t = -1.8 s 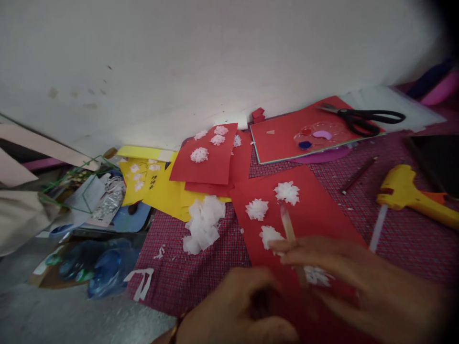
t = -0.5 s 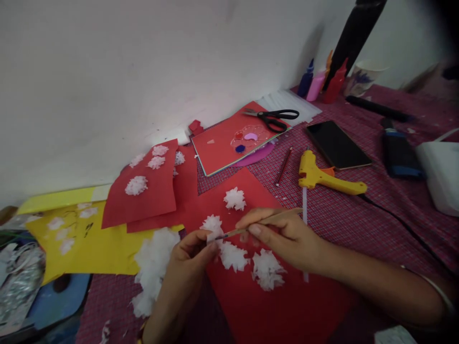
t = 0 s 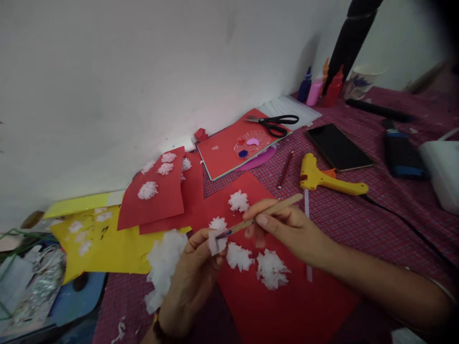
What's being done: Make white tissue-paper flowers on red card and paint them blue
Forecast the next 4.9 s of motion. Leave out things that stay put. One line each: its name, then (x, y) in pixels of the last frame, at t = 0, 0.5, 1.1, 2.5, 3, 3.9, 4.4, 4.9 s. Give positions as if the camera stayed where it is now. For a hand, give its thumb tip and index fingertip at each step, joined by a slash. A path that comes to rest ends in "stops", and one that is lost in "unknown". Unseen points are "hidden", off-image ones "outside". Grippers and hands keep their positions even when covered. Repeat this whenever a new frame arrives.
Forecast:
wooden craft stick: (260, 216) (279, 204) (265, 203) (263, 207) (262, 208) (260, 211) (260, 222) (260, 224)
small white tissue square: (217, 242) (241, 230) (247, 228) hidden hidden hidden hidden hidden
left hand: (219, 241)/(216, 236) (234, 239)/(238, 235) (236, 247)/(243, 233) (192, 253)/(199, 246) (157, 300)/(174, 280) (169, 270)/(166, 275) (222, 242)/(217, 233) (224, 248)/(219, 239)
right hand: (254, 217)/(245, 222) (266, 202)/(268, 221) (255, 210)/(253, 216) (255, 211)/(252, 218) (250, 214)/(250, 221) (248, 216)/(248, 223) (248, 230)/(241, 229) (247, 232)/(241, 232)

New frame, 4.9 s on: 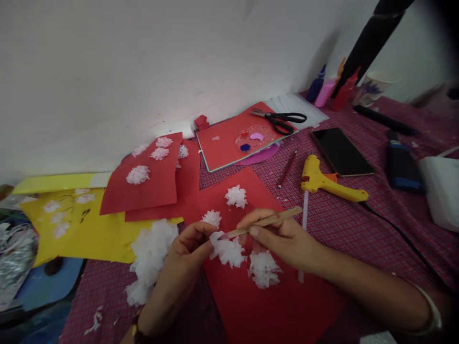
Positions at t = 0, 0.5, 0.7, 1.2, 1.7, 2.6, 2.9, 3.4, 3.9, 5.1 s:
wooden craft stick: (261, 223) (261, 225) (262, 225) (264, 224) (262, 219) (262, 205) (253, 212) (251, 214) (259, 205) (254, 225)
small white tissue square: (217, 242) (215, 245) (218, 241) (219, 239) (227, 242) (231, 227) (229, 231) hidden hidden hidden
small white tissue square: hidden hidden hidden hidden hidden hidden (204, 244) (211, 245) (211, 250) (220, 249)
left hand: (218, 244)/(213, 233) (218, 242)/(210, 241) (221, 244)/(215, 247) (217, 243)/(219, 243) (222, 257)/(228, 246) (207, 247)/(210, 240) (188, 228)/(194, 234) (210, 247)/(210, 249) (211, 250)/(207, 253) (215, 253)/(216, 249)
right hand: (247, 230)/(239, 229) (247, 233)/(239, 231) (248, 231)/(239, 231) (250, 232)/(241, 230) (248, 219)/(240, 232) (247, 212)/(245, 215) (243, 219)/(238, 225) (242, 223)/(237, 231) (247, 209)/(245, 216) (238, 230)/(230, 235)

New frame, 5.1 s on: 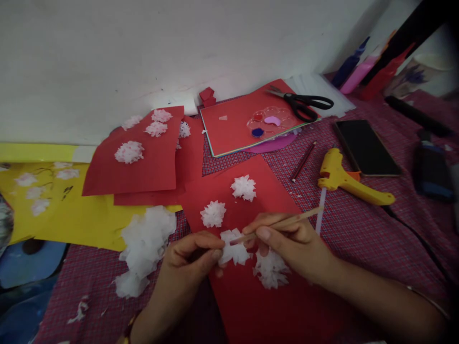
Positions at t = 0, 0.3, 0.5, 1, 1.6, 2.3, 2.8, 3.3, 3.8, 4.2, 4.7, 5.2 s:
wooden craft stick: (275, 226) (269, 225) (269, 227) (273, 207) (274, 201) (264, 212) (264, 212) (261, 213) (262, 212) (273, 200) stops
small white tissue square: (228, 248) (229, 248) (225, 250) (232, 223) (238, 217) (242, 232) hidden hidden hidden hidden hidden hidden
left hand: (221, 251)/(224, 249) (220, 254)/(224, 258) (219, 252)/(219, 255) (222, 248)/(224, 233) (238, 258)/(242, 238) (242, 267)/(243, 250) (239, 265)/(245, 255) (238, 265)/(247, 257) (235, 265)/(244, 263) (221, 252)/(225, 253) (220, 247)/(220, 253) (218, 243)/(210, 259)
right hand: (254, 230)/(243, 235) (255, 237)/(245, 236) (259, 234)/(254, 233) (266, 203)/(265, 212) (263, 200)/(262, 213) (252, 215)/(257, 230) (253, 214)/(255, 228) (251, 216)/(252, 229) (251, 214)/(252, 226) (263, 195)/(259, 207) (261, 200)/(258, 210) (262, 199)/(259, 211)

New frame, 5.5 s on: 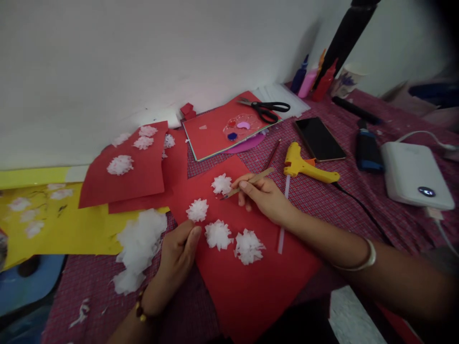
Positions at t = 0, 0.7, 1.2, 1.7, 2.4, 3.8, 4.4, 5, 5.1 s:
wooden craft stick: (247, 183) (254, 188) (251, 168) (260, 160) (257, 164) (257, 163) (255, 167) stops
left hand: (197, 228)/(189, 251) (194, 236)/(193, 242) (168, 229)/(183, 232) (177, 229)/(166, 254) (253, 245)/(255, 247) (235, 246)/(242, 257) (254, 271)/(258, 263) (233, 222)/(229, 220) (243, 232)/(238, 230)
right hand: (238, 183)/(235, 190) (243, 187)/(242, 193) (247, 151)/(244, 168) (253, 152)/(251, 166) (249, 156)/(248, 169) (247, 157)/(246, 169) (245, 158)/(243, 171) (247, 163)/(245, 171) (245, 165)/(244, 173)

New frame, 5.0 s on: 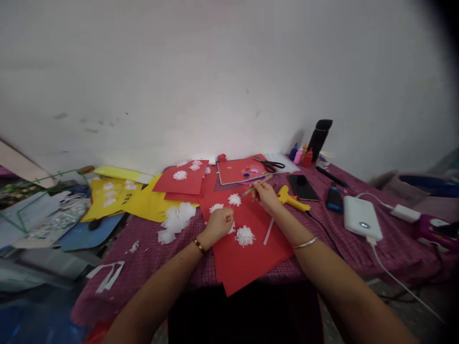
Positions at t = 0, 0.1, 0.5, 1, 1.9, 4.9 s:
wooden craft stick: (257, 185) (257, 186) (248, 189) (250, 193) (251, 192) (254, 193)
dark red pencil: (273, 188) (273, 188) (273, 188) (273, 188) (273, 188) (261, 194)
left hand: (238, 217)/(236, 219) (243, 223)/(240, 225) (232, 209)/(226, 215) (210, 195)/(209, 201) (193, 208)/(194, 197) unknown
right hand: (252, 182)/(251, 188) (250, 183)/(250, 189) (248, 186)/(246, 190) (245, 193)/(243, 194) (245, 191)/(244, 192) (255, 192)/(255, 196)

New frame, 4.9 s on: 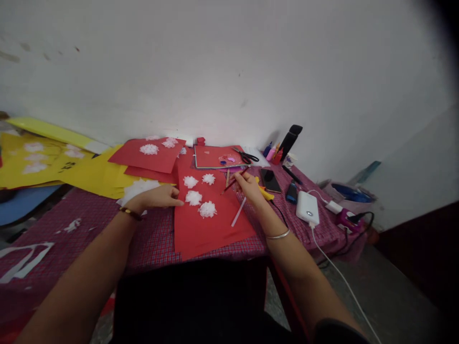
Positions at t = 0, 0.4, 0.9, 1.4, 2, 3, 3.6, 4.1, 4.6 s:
right hand: (232, 175)/(231, 181) (233, 174)/(231, 181) (236, 175)/(232, 176) (244, 175)/(241, 174) (241, 178)/(237, 173) (230, 182)/(231, 182) (236, 170)/(234, 172) (228, 173)/(225, 176) (238, 171)/(233, 169)

